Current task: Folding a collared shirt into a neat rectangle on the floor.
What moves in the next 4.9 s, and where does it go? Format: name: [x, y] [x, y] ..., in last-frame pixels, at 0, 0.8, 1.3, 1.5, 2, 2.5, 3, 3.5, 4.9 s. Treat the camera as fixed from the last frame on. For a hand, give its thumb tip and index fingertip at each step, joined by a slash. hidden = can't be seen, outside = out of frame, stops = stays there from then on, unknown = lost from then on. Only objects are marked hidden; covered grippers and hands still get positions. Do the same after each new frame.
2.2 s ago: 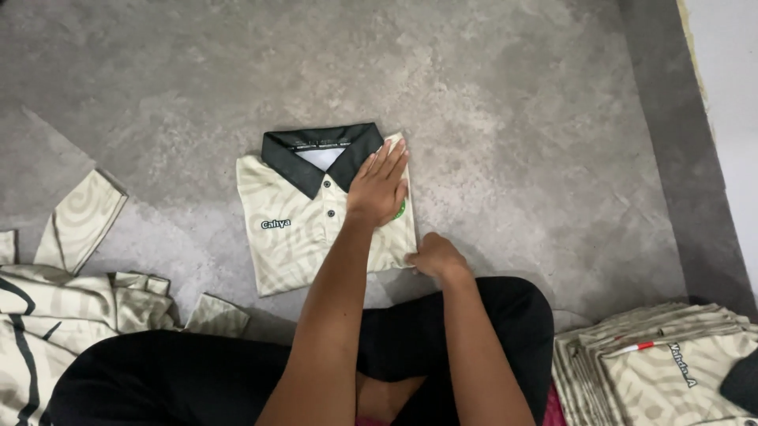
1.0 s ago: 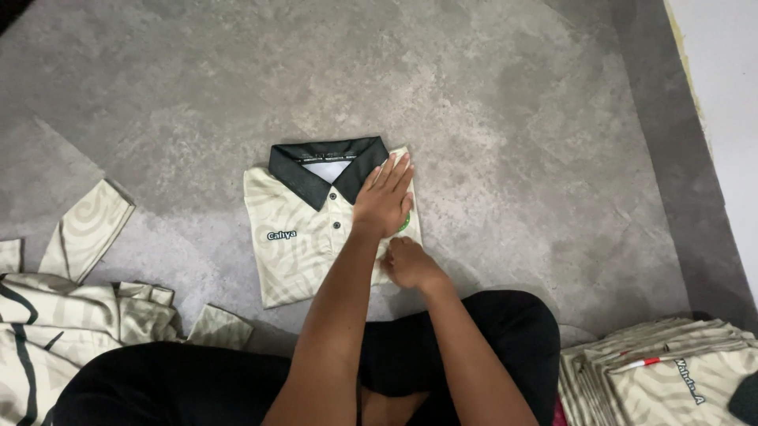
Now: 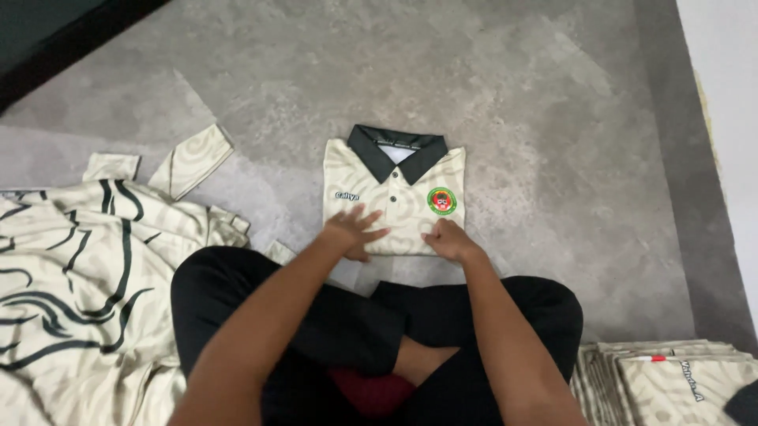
left hand: [370, 258]/[385, 230] [346, 227]/[332, 225] [331, 225]/[321, 220] [335, 224]/[321, 222] [327, 206]/[317, 210] [326, 201]/[314, 208] [321, 193]/[313, 201] [329, 197]/[319, 201] [332, 232]/[323, 219]
right hand: [424, 240]/[434, 242] [456, 221]/[468, 225] [452, 232]/[470, 234] [451, 231]/[467, 233] [370, 207]/[368, 186] [312, 184]/[312, 160] [325, 188]/[327, 164] [331, 194]/[336, 171] [446, 219]/[459, 218]

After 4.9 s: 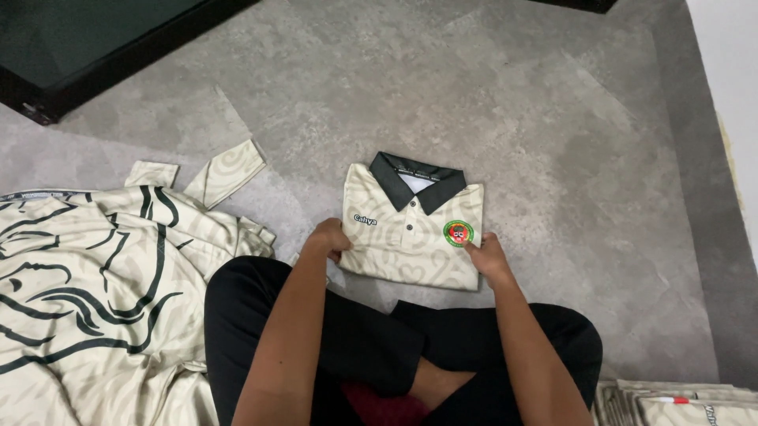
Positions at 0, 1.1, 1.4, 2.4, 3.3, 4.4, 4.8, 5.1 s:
cream polo shirt with dark collar, labeled Cahya: [411, 227] [411, 229] [412, 230] [414, 228] [594, 252] outside outside outside
left hand: [351, 247]/[343, 234] [366, 244]/[350, 236] [357, 243]/[345, 236] [384, 205]/[390, 194] [575, 222]/[607, 210] outside outside outside
right hand: [463, 242]/[477, 242] [462, 245]/[477, 247] [464, 243]/[481, 244] [452, 220]/[451, 197] [650, 298]/[677, 266] outside outside outside

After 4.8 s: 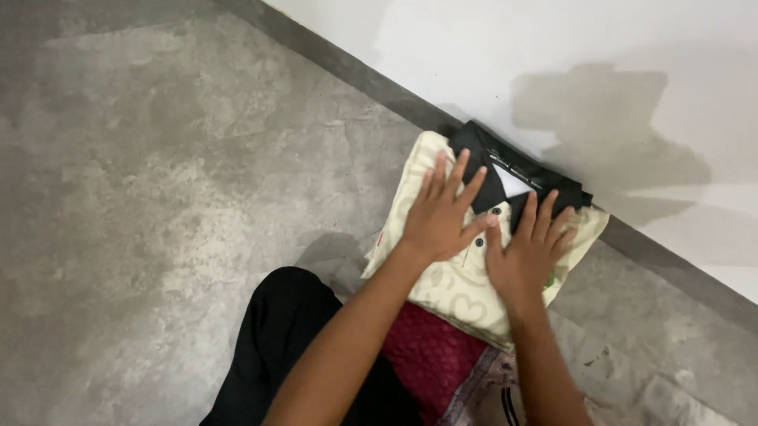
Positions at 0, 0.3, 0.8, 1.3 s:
left hand: [495, 220]/[483, 170] [485, 221]/[488, 175] [174, 248]/[157, 227] outside
right hand: [489, 225]/[535, 195] [492, 225]/[540, 200] [447, 130]/[470, 123] [163, 318]/[163, 297]

